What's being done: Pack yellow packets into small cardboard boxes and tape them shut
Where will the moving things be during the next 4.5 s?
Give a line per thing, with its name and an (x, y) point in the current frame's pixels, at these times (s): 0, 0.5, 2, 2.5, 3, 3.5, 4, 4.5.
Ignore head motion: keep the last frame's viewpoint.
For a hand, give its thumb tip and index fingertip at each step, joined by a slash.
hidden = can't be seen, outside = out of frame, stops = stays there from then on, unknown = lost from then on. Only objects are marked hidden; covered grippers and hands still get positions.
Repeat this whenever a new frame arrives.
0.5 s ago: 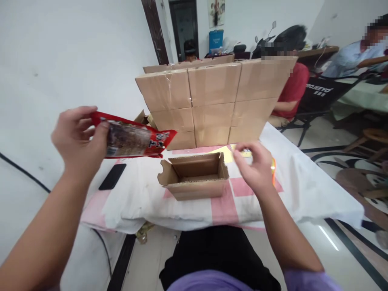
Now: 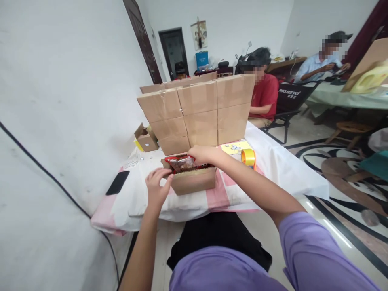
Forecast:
red snack packet: (181, 162) hidden hidden (198, 174) (198, 174) hidden hidden hidden
left hand: (171, 173)/(169, 171) (172, 179)/(165, 169) (180, 173)/(184, 169) (180, 174)/(187, 170) unknown
right hand: (195, 164)/(190, 161) (213, 149)/(211, 149) (212, 169)/(205, 170) (211, 173)/(204, 171) (211, 178)/(204, 174) (211, 172)/(211, 158) (212, 172)/(212, 159) (249, 154)/(254, 151)

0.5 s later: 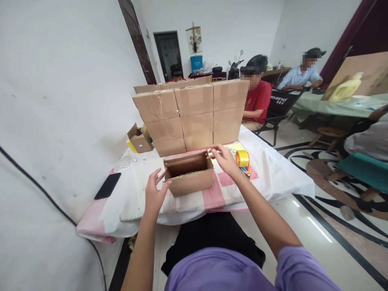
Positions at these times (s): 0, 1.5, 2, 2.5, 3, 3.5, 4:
left hand: (169, 180)/(161, 170) (177, 174)/(181, 171) (177, 175)/(183, 172) unknown
right hand: (211, 150)/(208, 151) (210, 170)/(202, 171) (208, 174)/(202, 172) (209, 179)/(201, 175) (208, 174)/(208, 160) (209, 173)/(208, 161) (243, 156)/(248, 152)

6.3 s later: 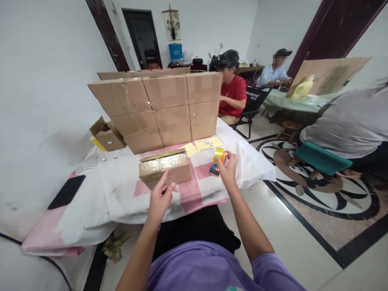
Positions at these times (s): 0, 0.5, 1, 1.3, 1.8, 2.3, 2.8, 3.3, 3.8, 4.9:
left hand: (174, 182)/(165, 170) (168, 182)/(155, 171) (171, 172)/(168, 157) (171, 173)/(173, 163) (171, 173)/(172, 160) (171, 172)/(171, 158) (173, 172)/(176, 164) (181, 172)/(185, 162) stops
right hand: (215, 159)/(220, 154) (179, 163)/(179, 166) (174, 153)/(174, 155) (174, 156)/(176, 157) (180, 150)/(181, 152) (176, 149)/(176, 151) (190, 137)/(193, 132) (216, 141)/(215, 142) (207, 144)/(207, 144) (210, 141)/(209, 142)

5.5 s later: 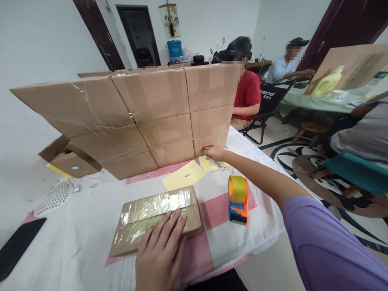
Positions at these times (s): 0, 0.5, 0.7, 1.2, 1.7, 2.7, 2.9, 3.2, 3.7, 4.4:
small cardboard box: (156, 221) (152, 225) (153, 227) (159, 226) (157, 224) (155, 232) (153, 237) (152, 235) (158, 229) (160, 229)
small white label sticker: hidden (208, 173) (202, 205) (197, 216) (197, 215) hidden hidden hidden hidden (197, 212)
left hand: (180, 235)/(186, 216) (174, 240)/(181, 222) (174, 244)/(179, 224) (176, 242)/(180, 224) (180, 242)/(182, 221) (182, 247)/(187, 222) (182, 248)/(186, 223) (182, 248)/(184, 223) (183, 251)/(183, 222) (183, 238)/(182, 222)
right hand: (208, 157)/(207, 158) (209, 174)/(207, 170) (203, 204)/(202, 199) (197, 215)/(197, 216) (198, 216)/(193, 213) (202, 221)/(190, 212) (203, 223)/(193, 207) (203, 223)/(191, 208) (202, 230)/(192, 211) (201, 224)/(191, 210)

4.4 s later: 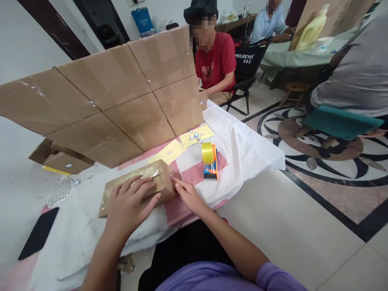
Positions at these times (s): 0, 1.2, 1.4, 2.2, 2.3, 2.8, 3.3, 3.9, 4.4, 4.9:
small cardboard box: (138, 189) (139, 193) (139, 194) (141, 193) (142, 192) (143, 194) (140, 199) (138, 198) (139, 196) (140, 193)
left hand: (158, 192)/(156, 182) (176, 173)/(173, 180) (176, 173)/(173, 180) (177, 172)/(175, 181) (178, 172)/(175, 181) (178, 173)/(175, 181) (177, 173)/(173, 180) stops
right hand: (174, 182)/(170, 176) (171, 187)/(166, 180) (170, 190)/(165, 182) (173, 188)/(168, 181) (173, 188)/(168, 183) (175, 188)/(168, 185) (174, 190)/(167, 183) (174, 191)/(168, 179) (176, 192)/(168, 182) (175, 193)/(170, 182)

